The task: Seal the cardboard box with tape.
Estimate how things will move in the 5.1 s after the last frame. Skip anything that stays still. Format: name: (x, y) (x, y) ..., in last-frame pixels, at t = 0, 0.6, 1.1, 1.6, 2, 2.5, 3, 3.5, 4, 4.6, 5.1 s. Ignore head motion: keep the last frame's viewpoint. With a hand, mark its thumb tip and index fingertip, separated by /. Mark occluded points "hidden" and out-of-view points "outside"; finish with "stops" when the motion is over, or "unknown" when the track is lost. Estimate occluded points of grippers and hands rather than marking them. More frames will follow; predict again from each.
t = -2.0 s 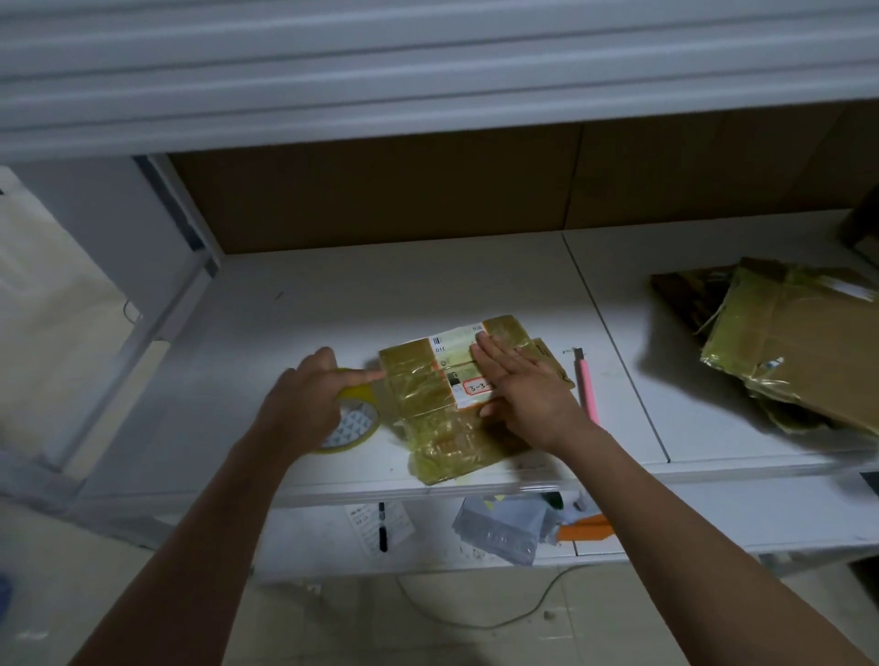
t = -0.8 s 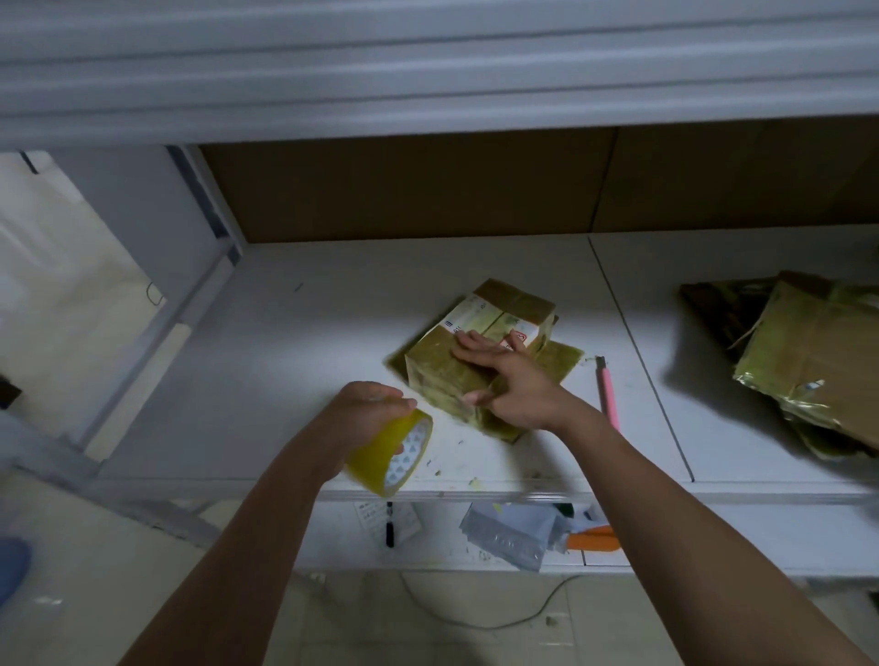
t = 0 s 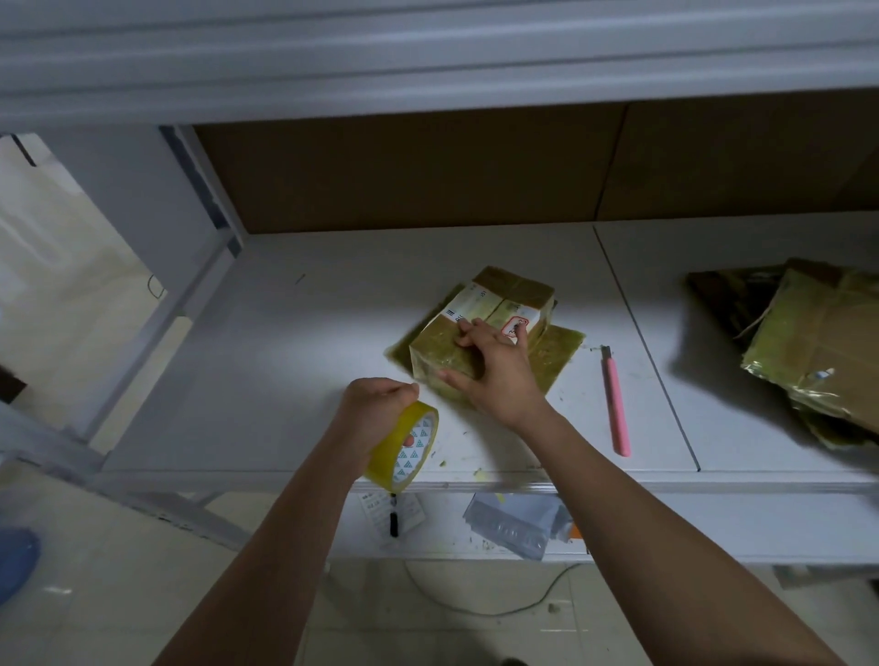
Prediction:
yellow tape roll: (402, 446) (403, 444) (403, 447) (402, 448) (401, 446) (368, 459) (388, 454) (460, 458) (430, 441) (296, 434) (316, 434)
pink utility knife: (615, 401) (617, 396) (608, 372) (499, 373) (490, 387) (503, 373) (578, 350) (614, 393) stops
left hand: (418, 386)/(420, 399) (420, 382)/(417, 394) (419, 386)/(417, 397) (415, 388)/(416, 400) (411, 388)/(414, 397) (388, 404)/(385, 414) (406, 386)/(409, 398) (490, 454)/(493, 417) (460, 472)/(465, 395) (341, 410)/(311, 405) (362, 396)/(329, 353)
right hand: (438, 369)/(460, 331) (621, 408)/(599, 380) (584, 365)/(607, 368) (467, 361)/(468, 373) (465, 380)/(470, 390) (478, 367)/(486, 380) (553, 325)/(555, 319) (581, 392)/(573, 375) (456, 411)/(468, 427) (381, 411)/(393, 434) (406, 421)/(417, 409)

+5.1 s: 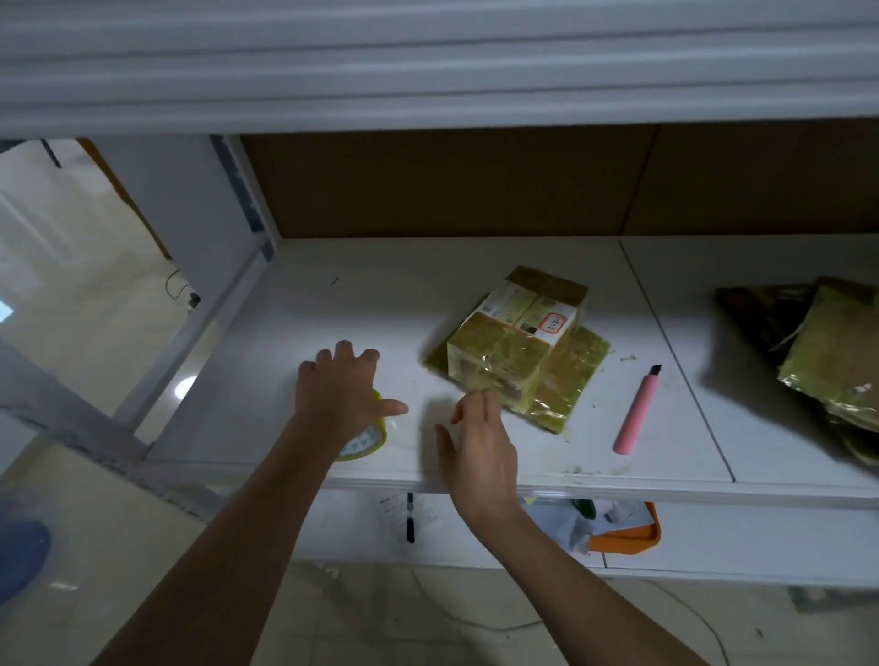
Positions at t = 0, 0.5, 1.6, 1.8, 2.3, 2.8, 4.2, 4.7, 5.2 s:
small cardboard box: (518, 339) (532, 352) (532, 364) (533, 363) (528, 362) (529, 361) (536, 358) stops
yellow tape roll: (357, 431) (372, 415) (372, 415) (372, 415) (372, 415) (372, 415) (357, 425) (354, 427) (350, 432)
left hand: (402, 396)/(369, 353) (485, 413)/(528, 371) (546, 441)/(537, 396) (548, 422)/(533, 395) (537, 419)/(524, 394) (523, 427)/(523, 391) (360, 419)/(360, 402) (353, 421)/(354, 394) (347, 444)/(342, 403)
right hand: (445, 422)/(457, 410) (588, 414)/(559, 364) (551, 420)/(563, 377) (539, 432)/(561, 374) (543, 423)/(562, 376) (558, 414)/(563, 376) (418, 428)/(403, 417) (430, 423)/(413, 427) (434, 401)/(433, 423)

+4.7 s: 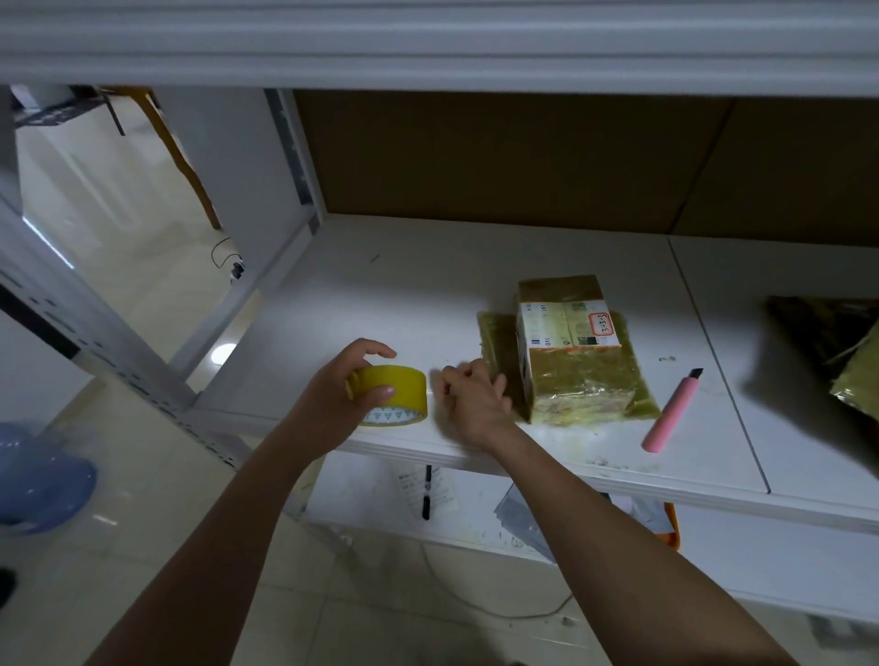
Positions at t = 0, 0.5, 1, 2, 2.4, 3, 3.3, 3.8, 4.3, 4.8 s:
yellow tape roll: (389, 395) (383, 400) (398, 365) (499, 399) (501, 401) (499, 406) (500, 409) (499, 407) (494, 406) (461, 416)
left hand: (390, 388)/(392, 364) (381, 411)/(379, 371) (389, 370)/(387, 327) (533, 374)/(536, 349) (529, 384)/(537, 360) (526, 392)/(532, 363) (529, 395)/(534, 363) (530, 393)/(531, 362) (518, 372)/(533, 363) (517, 385)/(497, 385)
right hand: (460, 402)/(443, 403) (466, 380)/(464, 400) (472, 362)/(476, 353) (659, 376)/(681, 372) (641, 383)/(659, 381) (638, 383)/(650, 376) (658, 399)/(659, 375) (603, 391)/(618, 358) (571, 364)/(597, 340) (577, 361)/(594, 323)

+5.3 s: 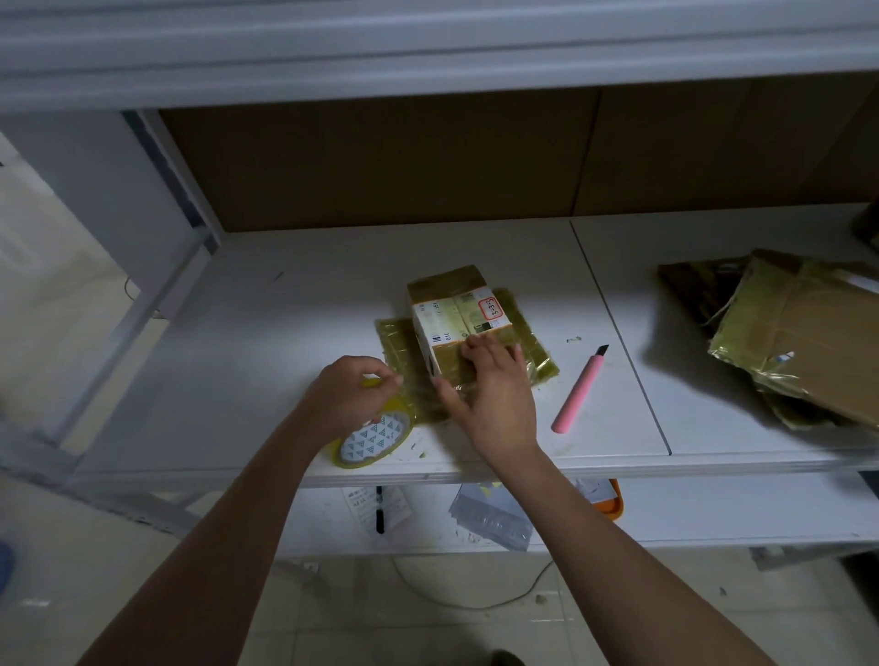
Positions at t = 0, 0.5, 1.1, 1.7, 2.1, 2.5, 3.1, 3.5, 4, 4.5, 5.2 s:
yellow tape roll: (371, 430) (359, 433) (356, 436) (352, 438) (351, 437) (345, 439) (346, 443) (351, 440) (341, 448) (266, 437) (241, 424)
pink utility knife: (580, 390) (580, 390) (576, 398) (468, 381) (473, 411) (498, 386) (538, 356) (576, 389) (592, 379) stops
left hand: (398, 373)/(397, 381) (403, 382)/(390, 394) (399, 377)/(386, 391) (392, 377)/(383, 394) (390, 378)/(385, 387) (387, 385)/(387, 392) (377, 380)/(378, 388) (379, 379)/(380, 389) (368, 389)/(370, 401) (287, 406)/(266, 431) (284, 379)/(264, 365)
right hand: (436, 375)/(464, 349) (440, 377)/(465, 342) (573, 397)/(572, 382) (432, 363)/(430, 349) (441, 410)/(442, 415) (452, 389)/(465, 396) (506, 334)/(500, 327) (570, 408)/(588, 360) (373, 406)/(378, 418) (334, 393)/(338, 411) (341, 397)/(342, 350)

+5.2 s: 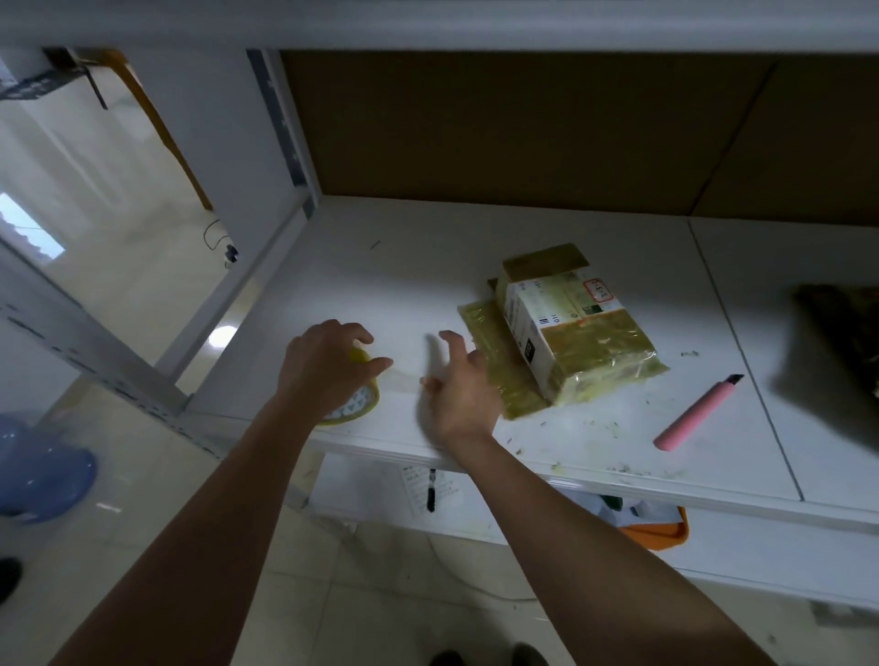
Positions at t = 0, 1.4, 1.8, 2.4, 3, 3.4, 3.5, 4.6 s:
left hand: (388, 353)/(367, 335) (516, 404)/(526, 360) (586, 399)/(575, 357) (543, 397)/(571, 356) (551, 405)/(564, 361) (559, 403)/(563, 365) (562, 398)/(565, 363) (508, 317)/(496, 314)
right hand: (437, 379)/(443, 331) (622, 370)/(621, 342) (588, 394)/(617, 340) (615, 396)/(611, 348) (610, 400)/(611, 348) (607, 398)/(609, 349) (608, 392)/(612, 348) (653, 361)/(665, 336)

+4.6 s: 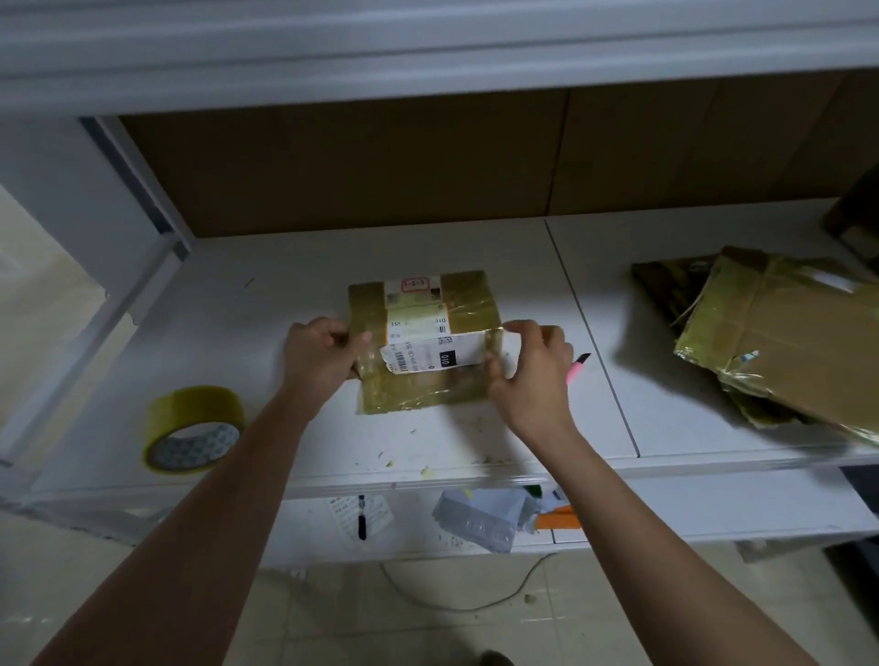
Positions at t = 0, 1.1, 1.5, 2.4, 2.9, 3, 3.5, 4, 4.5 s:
small cardboard box: (424, 334) (432, 363) stops
yellow tape roll: (194, 428) (194, 428) (194, 428) (201, 437) (199, 438) (200, 421) (333, 401) (339, 413) (348, 423)
left hand: (365, 335)/(355, 334) (403, 393)/(400, 361) (394, 393)/(408, 366) (213, 422)/(212, 406) (211, 426)/(212, 410) (208, 407)/(208, 391) (361, 366)/(342, 358) (385, 361)/(359, 372) (395, 377)/(385, 383)
right hand: (492, 355)/(503, 331) (460, 394)/(451, 356) (471, 388)/(454, 358) (292, 410)/(279, 410) (319, 395)/(301, 403) (315, 371)/(299, 374) (460, 356)/(474, 319) (499, 359)/(505, 350) (487, 373)/(495, 371)

